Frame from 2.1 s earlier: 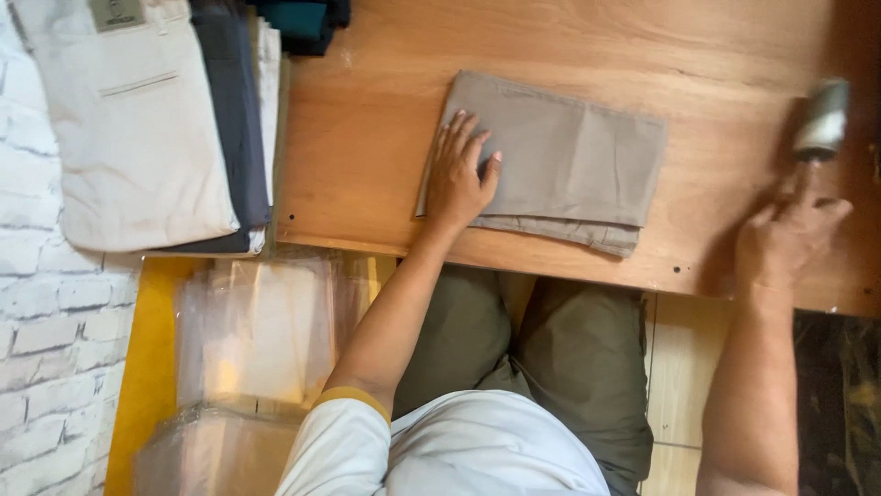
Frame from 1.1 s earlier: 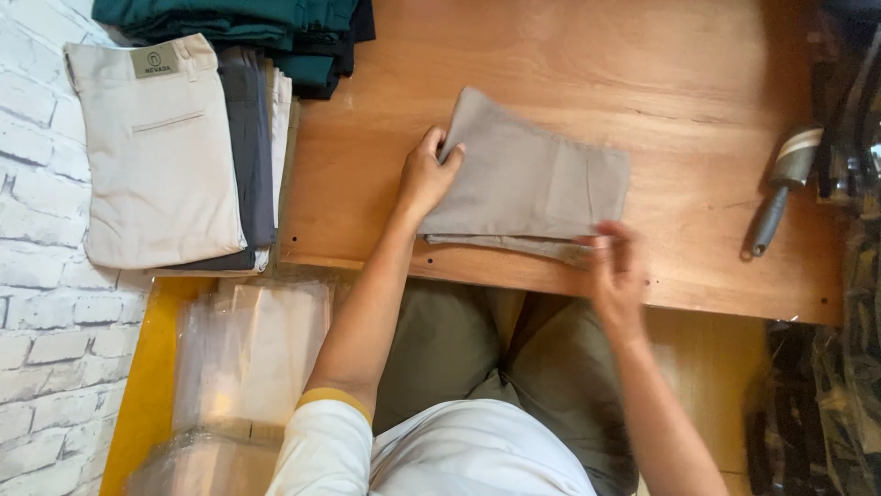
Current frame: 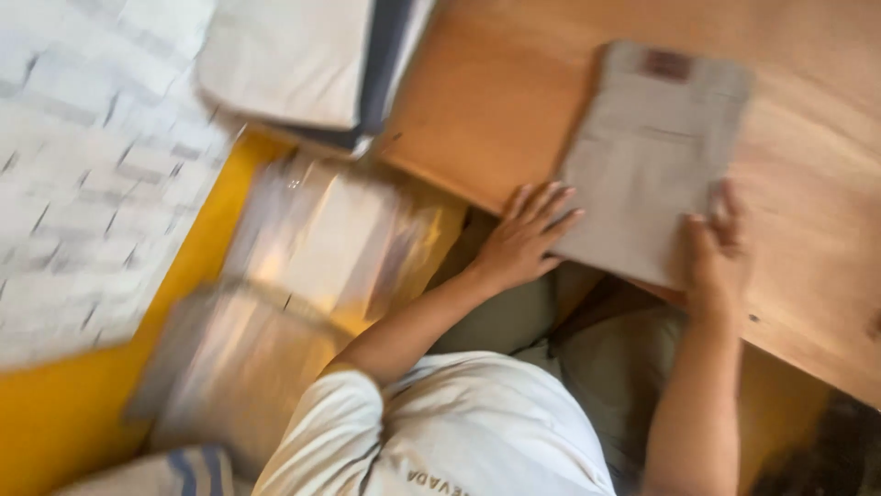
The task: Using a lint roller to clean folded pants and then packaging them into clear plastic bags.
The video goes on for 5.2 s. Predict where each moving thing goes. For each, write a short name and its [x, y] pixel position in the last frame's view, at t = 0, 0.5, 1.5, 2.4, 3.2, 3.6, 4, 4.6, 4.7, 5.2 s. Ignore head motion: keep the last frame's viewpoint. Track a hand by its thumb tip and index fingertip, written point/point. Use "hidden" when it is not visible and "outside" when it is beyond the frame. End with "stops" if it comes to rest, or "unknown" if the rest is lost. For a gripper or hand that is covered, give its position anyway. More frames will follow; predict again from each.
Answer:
folded khaki pants: [652, 163] [631, 191] [635, 179] stops
clear plastic bag: hidden hidden [374, 254] [617, 130] [737, 28] [765, 21] [740, 14] stops
left hand: [560, 262]/[581, 213] [424, 235]/[419, 219] [350, 237]/[359, 240] [679, 104]/[689, 91] [650, 39]/[649, 2] [638, 46]/[630, 13] [615, 23]/[608, 4] [627, 34]/[634, 7] [629, 45]/[637, 11] [625, 36]/[630, 22]
right hand: [692, 223]/[726, 190] [689, 223]/[706, 219] [691, 228]/[705, 199] [697, 141]/[718, 126] [766, 94]/[808, 68] [787, 93]/[837, 69] [772, 96]/[840, 62] [766, 97]/[784, 72] [781, 96]/[793, 74] [761, 99]/[826, 66]

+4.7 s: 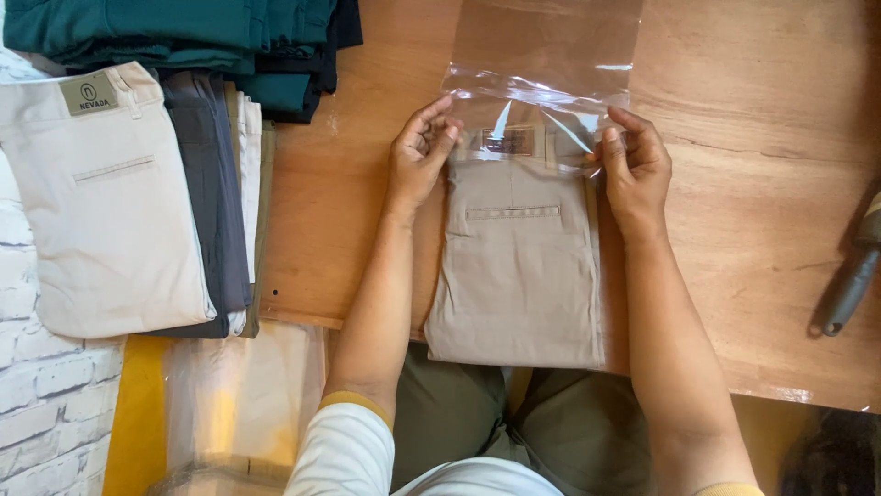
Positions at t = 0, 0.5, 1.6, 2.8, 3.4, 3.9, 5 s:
folded khaki pants: [519, 248] [519, 248] [509, 251] [536, 286] [555, 254] [557, 243] [562, 306]
clear plastic bag: [540, 72] [536, 73] [520, 62] [535, 74] [535, 67] [527, 67] [510, 71]
left hand: [454, 130]/[446, 98] [447, 122]/[446, 109] [448, 118]/[443, 103] [469, 136]/[466, 118] [468, 132]/[462, 110] [458, 126]/[456, 105] [457, 126]/[456, 104]
right hand: [613, 131]/[615, 106] [597, 140]/[636, 98] [538, 208]/[559, 186] [567, 216]/[556, 210] [608, 201]/[593, 197] [619, 197]/[601, 187] [597, 255]/[594, 224]

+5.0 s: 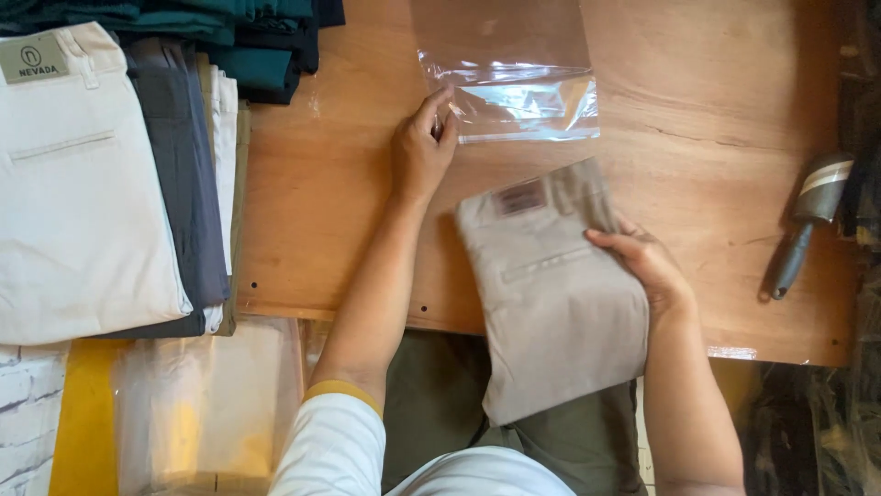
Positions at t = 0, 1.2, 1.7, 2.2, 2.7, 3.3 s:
folded khaki pants: [553, 287] [535, 271] [548, 264] [565, 239] [536, 227] [527, 221]
clear plastic bag: [505, 58] [521, 75] [523, 72] [506, 66] [492, 64] [493, 58]
left hand: [451, 111]/[451, 89] [483, 131]/[481, 131] [478, 125]/[479, 123] [479, 126]/[479, 125] [483, 131]/[483, 129] [481, 138]/[476, 127]
right hand: [590, 234]/[583, 207] [566, 211]/[550, 187] [581, 213]/[566, 197] [611, 198]/[597, 193] [587, 191]/[579, 189] [577, 163]/[571, 152]

